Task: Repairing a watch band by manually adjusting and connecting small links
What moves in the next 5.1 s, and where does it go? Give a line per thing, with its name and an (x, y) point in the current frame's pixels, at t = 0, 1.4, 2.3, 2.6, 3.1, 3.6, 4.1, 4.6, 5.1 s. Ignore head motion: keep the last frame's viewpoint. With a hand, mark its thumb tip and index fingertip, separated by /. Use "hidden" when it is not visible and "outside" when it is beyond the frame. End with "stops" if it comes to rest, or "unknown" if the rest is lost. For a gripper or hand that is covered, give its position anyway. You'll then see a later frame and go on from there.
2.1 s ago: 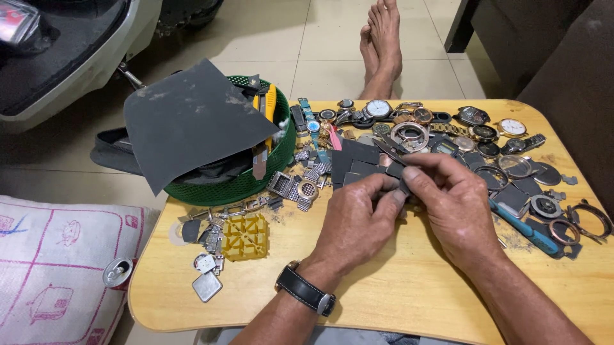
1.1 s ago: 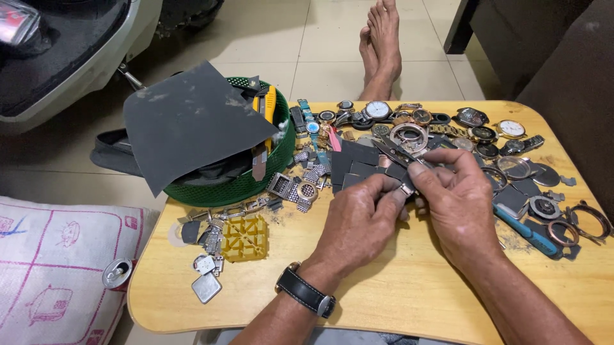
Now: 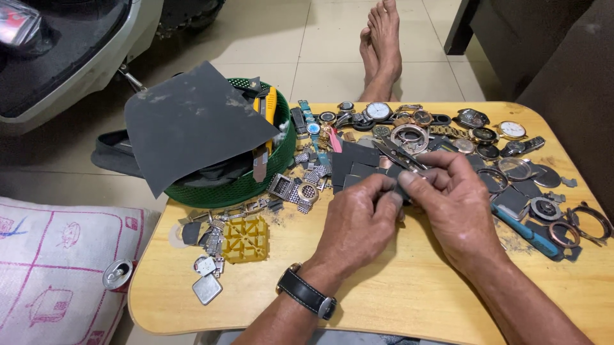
silver metal watch band: (409, 179) (404, 191) (403, 179) (407, 191) (401, 190) (399, 189) (400, 191) (403, 180) (405, 193)
right hand: (403, 176)/(422, 158) (410, 170)/(424, 157) (400, 178)/(418, 155) (414, 172)/(429, 156) (410, 175)/(423, 158) (409, 177)/(423, 162) (407, 174)/(413, 153) (404, 178)/(418, 156) (411, 168)/(423, 157)

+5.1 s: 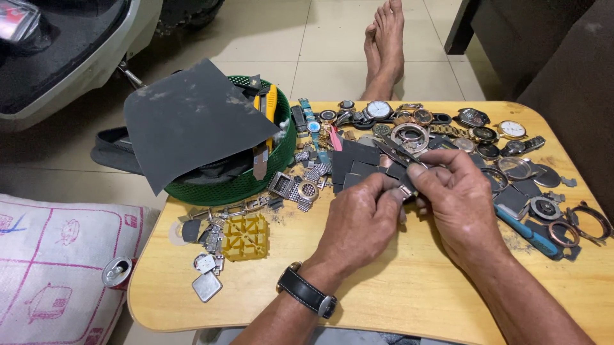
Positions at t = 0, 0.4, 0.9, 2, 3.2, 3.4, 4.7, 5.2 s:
silver metal watch band: (406, 192) (408, 189) (415, 177) (406, 179) (407, 180) (411, 178) (401, 189) (406, 191)
small dark sandpaper piece: (407, 181) (412, 176) (400, 194) (404, 195) (400, 189) (402, 191) (406, 190) (406, 180)
right hand: (413, 167)/(424, 156) (422, 166)/(430, 158) (400, 179)/(418, 158) (403, 181)/(415, 157) (409, 172)/(422, 157) (404, 177)/(417, 158) (413, 182)/(419, 162) (413, 176)/(412, 161)

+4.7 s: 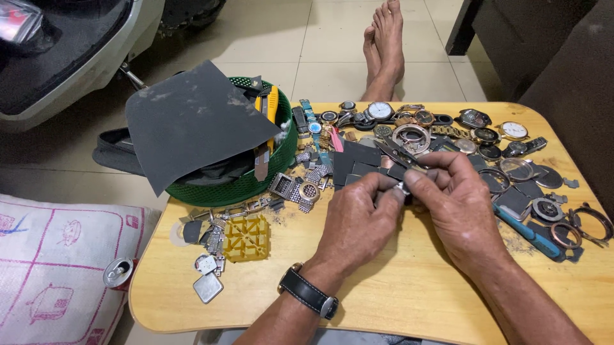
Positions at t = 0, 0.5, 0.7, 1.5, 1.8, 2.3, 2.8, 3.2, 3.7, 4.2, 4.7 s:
silver metal watch band: (402, 190) (407, 191) (404, 190) (404, 187) (407, 189) (409, 186) (416, 179) (416, 180) (416, 178) (399, 190) (405, 196)
small dark sandpaper piece: (407, 191) (407, 180) (408, 188) (413, 187) (409, 180) (407, 191) (400, 202) (404, 188) (400, 199) (404, 190) (408, 185)
right hand: (414, 182)/(419, 163) (413, 176)/(413, 162) (413, 182)/(418, 160) (422, 176)/(430, 156) (418, 174)/(427, 157) (417, 184)/(429, 156) (406, 191)/(417, 157) (412, 180)/(420, 161) (405, 189)/(419, 156) (410, 181)/(416, 161) (414, 182)/(411, 170)

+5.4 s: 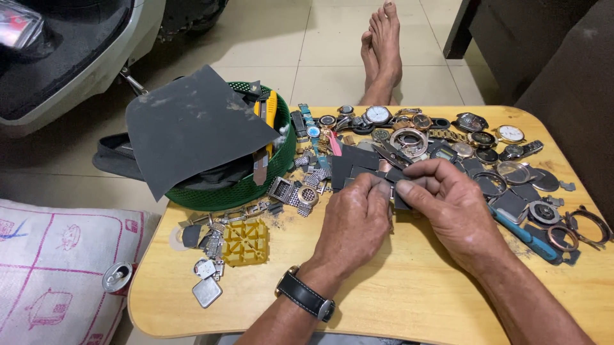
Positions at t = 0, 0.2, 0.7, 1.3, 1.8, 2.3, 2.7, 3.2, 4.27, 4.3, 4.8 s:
left hand: (385, 189)/(390, 199) (388, 192)/(396, 204) (387, 197)/(399, 205) (385, 192)/(399, 200) (384, 189)/(395, 201) (383, 188)/(392, 198) (384, 192)/(393, 201) (385, 188)/(393, 197) (385, 189)/(392, 198) (386, 189)/(393, 198) (389, 195)/(398, 210)

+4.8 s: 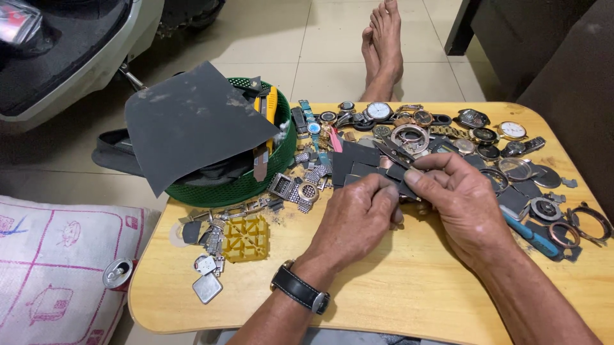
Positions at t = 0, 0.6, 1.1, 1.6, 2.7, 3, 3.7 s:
small dark sandpaper piece: (407, 189) (401, 203) (400, 194) (397, 201) (405, 195) stops
left hand: (391, 191)/(400, 206) (389, 190)/(402, 203) (390, 187)/(400, 201) (387, 186)/(391, 196) stops
right hand: (416, 180)/(416, 163) (404, 196)/(401, 178) (403, 189)/(397, 179) (401, 193)/(403, 171) (411, 185)/(413, 167) (415, 184)/(417, 172) (414, 185)/(416, 172)

